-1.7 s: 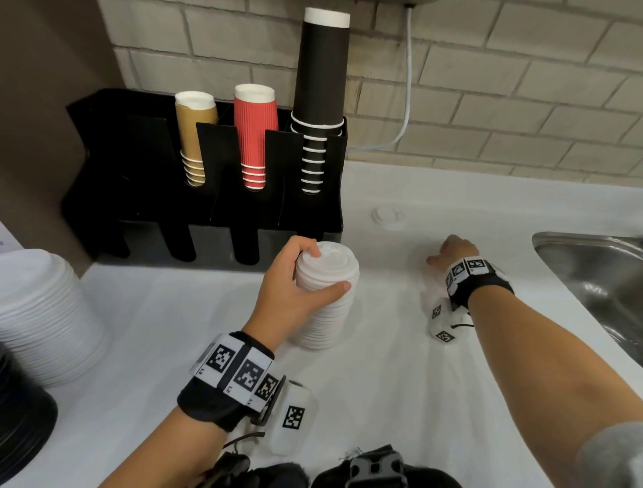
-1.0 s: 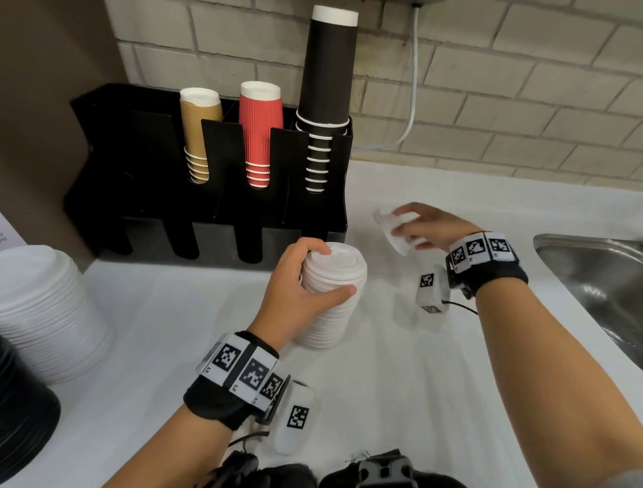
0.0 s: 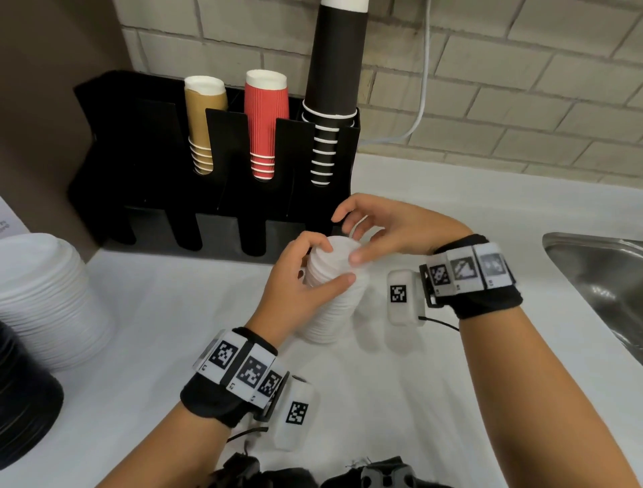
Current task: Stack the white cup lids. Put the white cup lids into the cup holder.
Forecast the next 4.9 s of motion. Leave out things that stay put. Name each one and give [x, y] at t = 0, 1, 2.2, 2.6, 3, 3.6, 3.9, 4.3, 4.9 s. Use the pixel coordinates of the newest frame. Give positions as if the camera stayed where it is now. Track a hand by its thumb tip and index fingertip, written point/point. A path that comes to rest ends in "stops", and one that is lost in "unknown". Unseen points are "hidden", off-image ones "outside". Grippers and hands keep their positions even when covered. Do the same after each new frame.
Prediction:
tall stack of small white lids: [330, 295] [331, 282] [327, 297] [327, 297] [327, 294] [294, 283] [311, 266] [298, 260] [297, 267]
left hand: [353, 280]/[333, 253] [345, 285]/[328, 259] [359, 290]/[317, 227] [357, 295]/[330, 241] [331, 248]/[324, 241] [297, 239]/[315, 252] [312, 224]/[297, 242] [264, 229]/[274, 234] [209, 253]/[220, 253]
right hand: [345, 257]/[333, 223] [371, 233]/[378, 214] [338, 267]/[340, 229] [334, 277]/[341, 245] [367, 239]/[341, 254] [323, 242]/[310, 257] [340, 224]/[328, 238] [327, 205]/[333, 192] [315, 244]/[310, 202]

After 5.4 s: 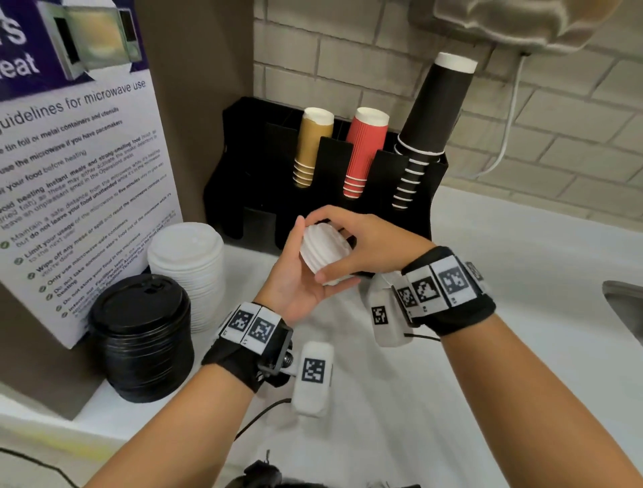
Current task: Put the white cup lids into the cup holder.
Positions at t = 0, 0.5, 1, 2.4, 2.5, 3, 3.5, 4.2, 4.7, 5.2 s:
small bunch of white lids: [325, 252] [306, 247] [289, 181] [286, 229] [286, 229] [286, 229] [286, 229] [286, 229] [286, 229] hidden
small bunch of white lids: hidden hidden hidden [408, 251] [408, 251] [394, 229] [309, 258] [301, 256] [299, 181] [282, 225]
left hand: [303, 216]/[338, 225] [284, 215]/[321, 221] [267, 233]/[290, 242] [287, 250]/[296, 254] [290, 250]/[299, 254] [303, 243]/[313, 245] [286, 222]/[318, 227] [280, 221]/[322, 231] [263, 236]/[286, 244] [258, 242]/[283, 253]
right hand: [317, 277]/[304, 226] [304, 277]/[291, 226] [293, 210]/[291, 161] [387, 260]/[414, 235] [386, 264]/[413, 237] [373, 243]/[399, 212] [304, 268]/[308, 232] [296, 283]/[293, 235] [293, 203]/[303, 162] [289, 234]/[284, 204]

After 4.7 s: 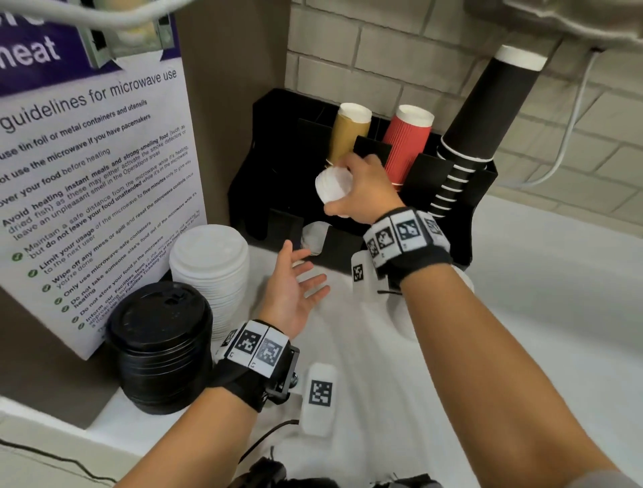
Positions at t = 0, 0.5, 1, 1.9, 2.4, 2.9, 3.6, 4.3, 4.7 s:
small bunch of white lids: [333, 185] [310, 230] [309, 232] [320, 228] [320, 228] [320, 228] [320, 228] hidden hidden
small bunch of white lids: hidden hidden hidden [441, 278] [377, 265] [349, 278] [348, 205] [311, 222] [321, 217]
left hand: [290, 241]/[314, 252] [284, 248]/[310, 260] [287, 246]/[313, 259] [309, 246]/[335, 258] [342, 243]/[365, 243] [330, 238]/[357, 245] [301, 232]/[323, 234] [293, 246]/[316, 252] [296, 244]/[319, 251]
right hand: [324, 208]/[336, 163] [316, 239]/[311, 206] [311, 239]/[317, 211] [416, 287]/[451, 256] [354, 283]/[379, 238] [333, 294]/[340, 246] [335, 233]/[346, 184] [317, 246]/[307, 199] [323, 210]/[331, 175]

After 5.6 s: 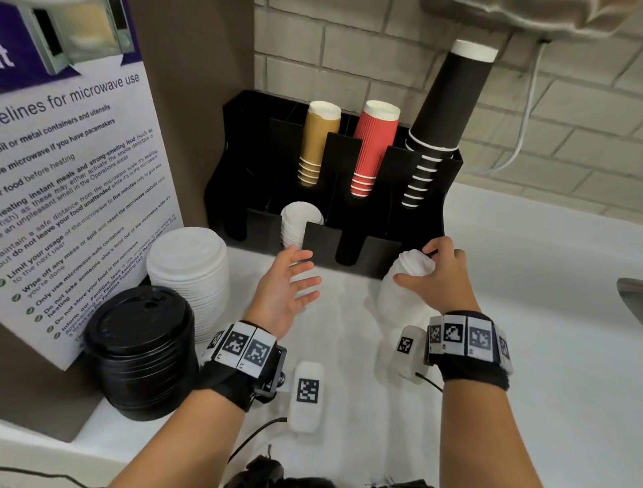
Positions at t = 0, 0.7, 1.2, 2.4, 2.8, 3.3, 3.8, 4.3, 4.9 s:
small bunch of white lids: [414, 266] [326, 254] [321, 254] [311, 231] [294, 188] [290, 209] [298, 207] stops
small bunch of white lids: hidden hidden hidden hidden hidden hidden hidden [405, 274] [348, 251]
left hand: [293, 246]/[313, 252] [315, 248]/[322, 232] [312, 247]/[323, 231] [295, 226]/[308, 219] [271, 233]/[288, 239] [269, 239]/[290, 248] [271, 241]/[293, 251] [282, 243]/[303, 253] [351, 274]/[331, 222]
right hand: [397, 277]/[424, 252] [324, 272]/[334, 256] [317, 280]/[334, 253] [307, 261]/[303, 215] [294, 213]/[287, 173] [298, 229]/[292, 195] [374, 241]/[388, 246] [387, 287]/[414, 272] [336, 250]/[338, 222]

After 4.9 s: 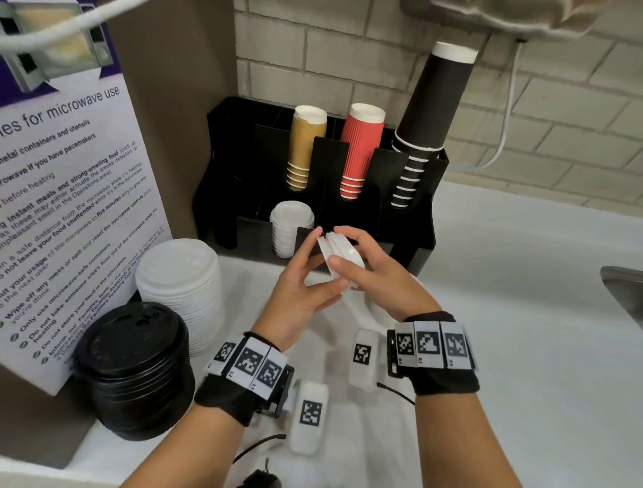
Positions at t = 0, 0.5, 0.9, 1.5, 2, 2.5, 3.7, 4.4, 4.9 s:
small bunch of white lids: [341, 257] [336, 264] [335, 260] [301, 191] [280, 210] [282, 208] [292, 208] stops
small bunch of white lids: hidden hidden hidden hidden hidden hidden [376, 267] [349, 272] [351, 268]
left hand: [345, 279]/[322, 227] [347, 292]/[324, 239] [349, 290]/[326, 230] [297, 250]/[292, 238] [288, 255]/[290, 248] [290, 253]/[293, 247] [354, 277]/[340, 239] [349, 284]/[338, 239] [355, 291]/[342, 236]
right hand: [329, 256]/[330, 226] [339, 259]/[332, 240] [327, 280]/[332, 240] [292, 210]/[294, 174] [284, 235]/[279, 197] [284, 227]/[285, 193] [361, 277]/[378, 245] [350, 274]/[344, 239] [345, 280]/[345, 239]

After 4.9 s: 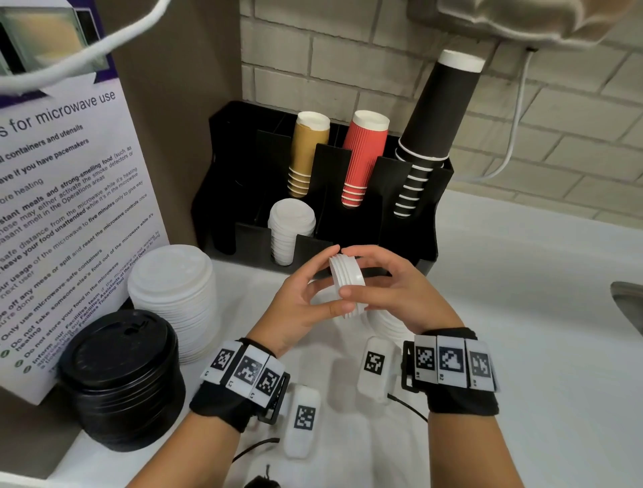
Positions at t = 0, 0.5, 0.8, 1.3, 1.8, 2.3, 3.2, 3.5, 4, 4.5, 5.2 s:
small bunch of white lids: [348, 281] [312, 197] [286, 202] [276, 208] [289, 206] [289, 206] [289, 206] [289, 206] [289, 206] [289, 206] hidden
small bunch of white lids: hidden hidden hidden hidden hidden [386, 307] [338, 267] [336, 263] [330, 255] [296, 183] [277, 200]
left hand: [352, 304]/[340, 246] [296, 255]/[296, 244] [286, 256]/[293, 251] [281, 254]/[290, 250] [281, 253]/[290, 249] [298, 258]/[307, 257] [348, 298]/[334, 243] [348, 296]/[331, 239] [341, 291]/[321, 227] [288, 251]/[295, 244] [285, 250]/[295, 246]
right hand: [341, 293]/[343, 250] [298, 212]/[313, 173] [283, 220]/[284, 184] [281, 232]/[281, 195] [386, 228]/[390, 237] [375, 329]/[390, 288] [333, 284]/[329, 244] [332, 285]/[333, 244] [321, 280]/[324, 237] [289, 198]/[290, 163] [287, 224]/[276, 189]

